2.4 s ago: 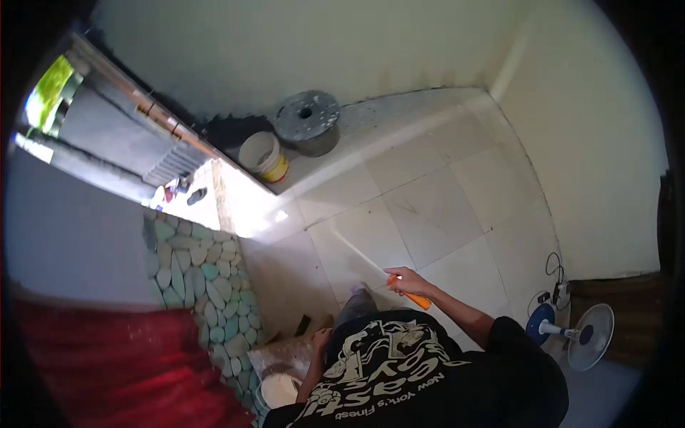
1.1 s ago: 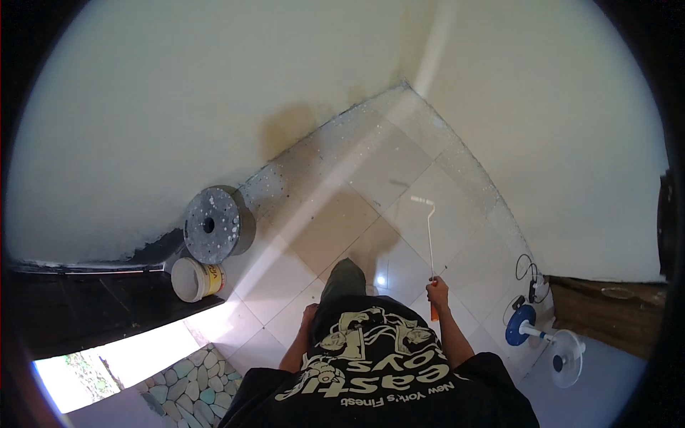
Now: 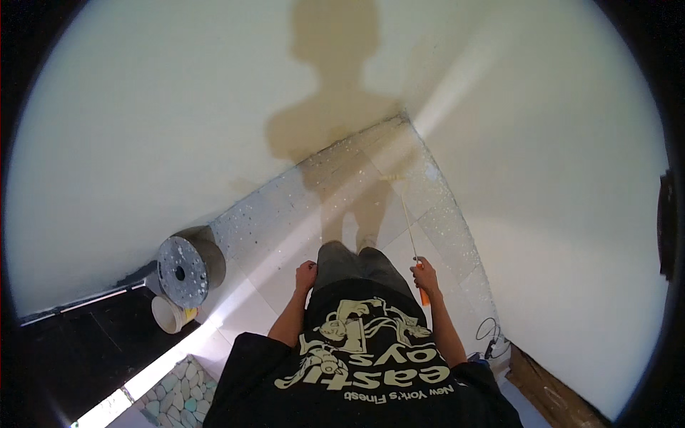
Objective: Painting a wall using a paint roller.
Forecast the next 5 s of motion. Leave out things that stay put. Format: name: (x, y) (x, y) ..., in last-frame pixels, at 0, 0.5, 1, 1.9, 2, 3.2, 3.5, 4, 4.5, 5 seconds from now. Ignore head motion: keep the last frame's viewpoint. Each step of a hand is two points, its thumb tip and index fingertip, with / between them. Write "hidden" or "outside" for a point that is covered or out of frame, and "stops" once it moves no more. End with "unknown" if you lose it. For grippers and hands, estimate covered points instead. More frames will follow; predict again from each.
long paint roller with orange handle: (411, 235) (397, 184) (366, 174) (358, 167) (358, 166) (365, 158) (368, 155) (365, 155) (365, 157) (362, 164)
left hand: (314, 265)/(313, 264) (333, 257)/(332, 259) (374, 254)/(354, 260) (358, 276)/(357, 283) (357, 280)/(359, 286) (364, 302)/(366, 306) (362, 301)/(364, 305) (361, 297)/(362, 301) stops
right hand: (410, 266)/(412, 258) (407, 211)/(406, 204) (379, 193)/(379, 189) (365, 184)/(366, 180) (366, 184)/(367, 180) (379, 182)/(380, 175) (391, 189)/(389, 178) (383, 184)/(383, 176) (382, 182)/(381, 175) (375, 184)/(374, 176)

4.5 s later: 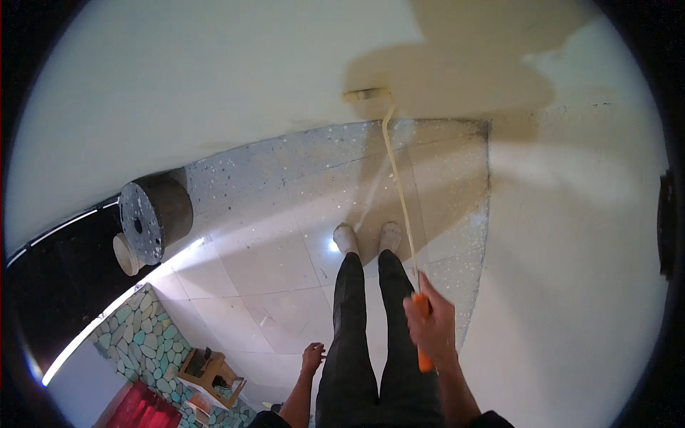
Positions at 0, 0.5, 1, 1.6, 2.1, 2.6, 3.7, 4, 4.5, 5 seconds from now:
long paint roller with orange handle: (408, 227) (399, 218) (401, 226) (412, 235) (414, 232) (407, 238) (405, 242) (397, 222) (392, 231) (383, 234)
right hand: (407, 301)/(415, 275) (399, 272)/(406, 248) (399, 295)/(409, 265) (396, 340)/(410, 308) (397, 326)/(411, 296) (388, 334)/(403, 305) (385, 322)/(401, 291) (383, 284)/(398, 257) (379, 305)/(393, 272) (364, 311)/(384, 278)

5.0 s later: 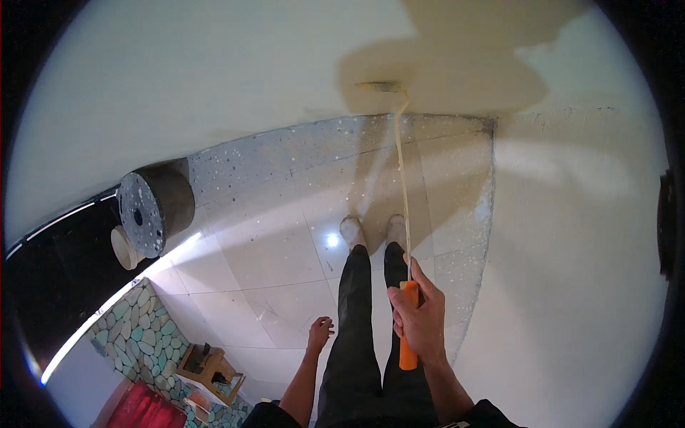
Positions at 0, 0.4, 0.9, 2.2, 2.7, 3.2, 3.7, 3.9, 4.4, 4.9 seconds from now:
long paint roller with orange handle: (407, 223) (418, 231) (439, 233) (398, 201) (405, 203) (405, 203) (406, 201) (405, 193) (401, 181) (395, 177)
left hand: (326, 320)/(327, 319) (325, 315)/(325, 315) (326, 296)/(328, 296) (325, 305)/(327, 305) (322, 311)/(323, 310) (324, 309)/(325, 308) (326, 313)/(327, 312) (326, 312)/(327, 311) stops
right hand: (391, 297)/(406, 266) (391, 325)/(405, 289) (422, 332)/(438, 295) (383, 240)/(390, 220) (394, 247)/(400, 224) (396, 245)/(403, 221) (396, 232)/(399, 217) (394, 223)/(396, 212) (391, 205)/(390, 201) (386, 198)/(388, 198)

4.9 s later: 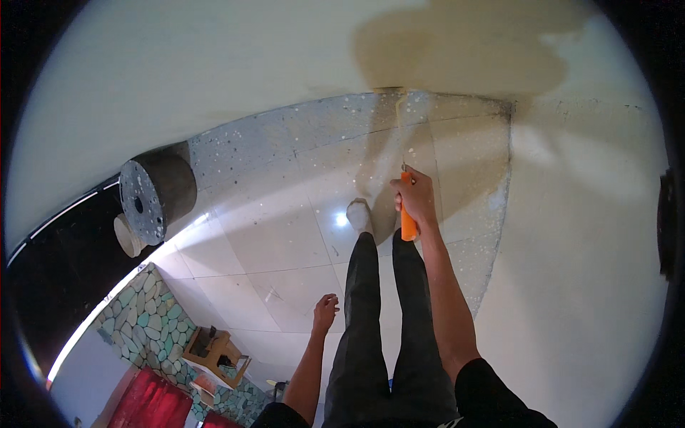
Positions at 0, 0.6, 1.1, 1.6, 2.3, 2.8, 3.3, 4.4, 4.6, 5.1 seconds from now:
long paint roller with orange handle: (404, 163) (410, 178) (417, 185) (435, 195) (434, 189) (433, 193) (422, 174) (407, 177) (409, 188) (404, 171)
right hand: (392, 186)/(394, 185) (399, 212)/(404, 210) (407, 221)/(411, 216) (423, 241)/(432, 216) (431, 231)/(438, 203) (423, 236)/(431, 209) (413, 206)/(414, 190) (397, 209)/(397, 199) (399, 223)/(399, 215) (398, 194)/(399, 191)

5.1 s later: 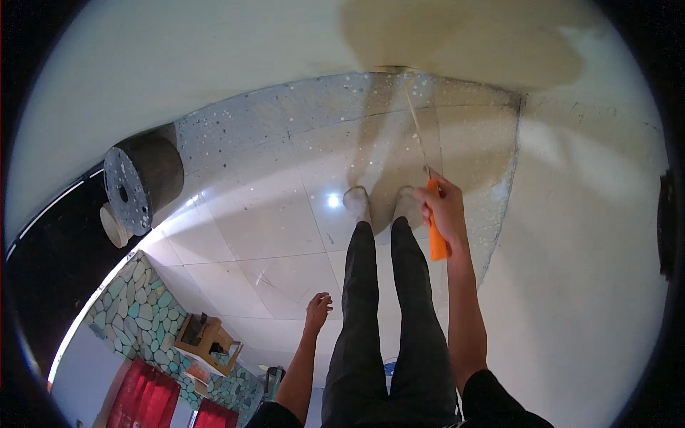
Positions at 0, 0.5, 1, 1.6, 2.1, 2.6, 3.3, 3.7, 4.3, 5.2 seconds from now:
long paint roller with orange handle: (425, 162) (420, 158) (419, 146) (431, 152) (433, 157) (442, 161) (411, 229) (270, 270) (246, 311) (199, 362)
right hand: (417, 186)/(418, 183) (415, 181)/(413, 171) (411, 168)/(414, 167) (424, 176)/(422, 170) (424, 176)/(424, 173) (442, 201)/(438, 186) (427, 247)/(434, 250) (292, 277)/(299, 279) (261, 316)/(265, 315) (204, 364)/(206, 363)

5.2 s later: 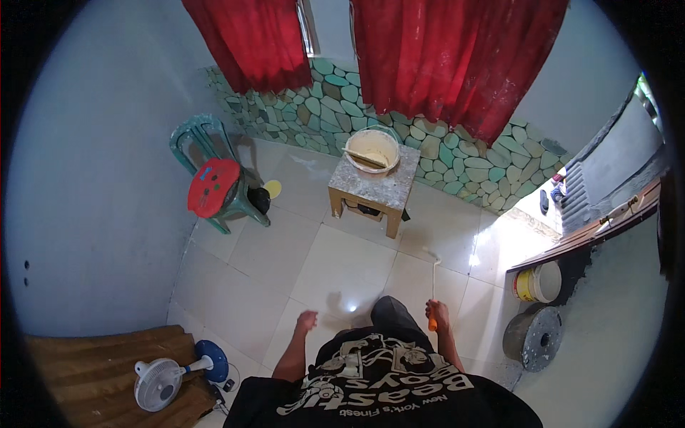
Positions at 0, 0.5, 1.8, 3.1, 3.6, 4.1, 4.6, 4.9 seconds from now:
long paint roller with orange handle: (433, 290) (428, 175) (372, 103) (379, 128) (377, 128) (377, 129) (383, 116) (383, 110)
left hand: (314, 313)/(315, 315) (329, 245)/(328, 245) (344, 169)/(344, 163) (340, 186)/(342, 168) (342, 183)/(342, 168) unknown
right hand: (428, 301)/(426, 303) (430, 185)/(426, 184) (379, 104)/(376, 109) (379, 131)/(383, 134) (376, 131)/(380, 133) (372, 132)/(377, 135) (383, 116)/(385, 121) (380, 111)/(382, 115)

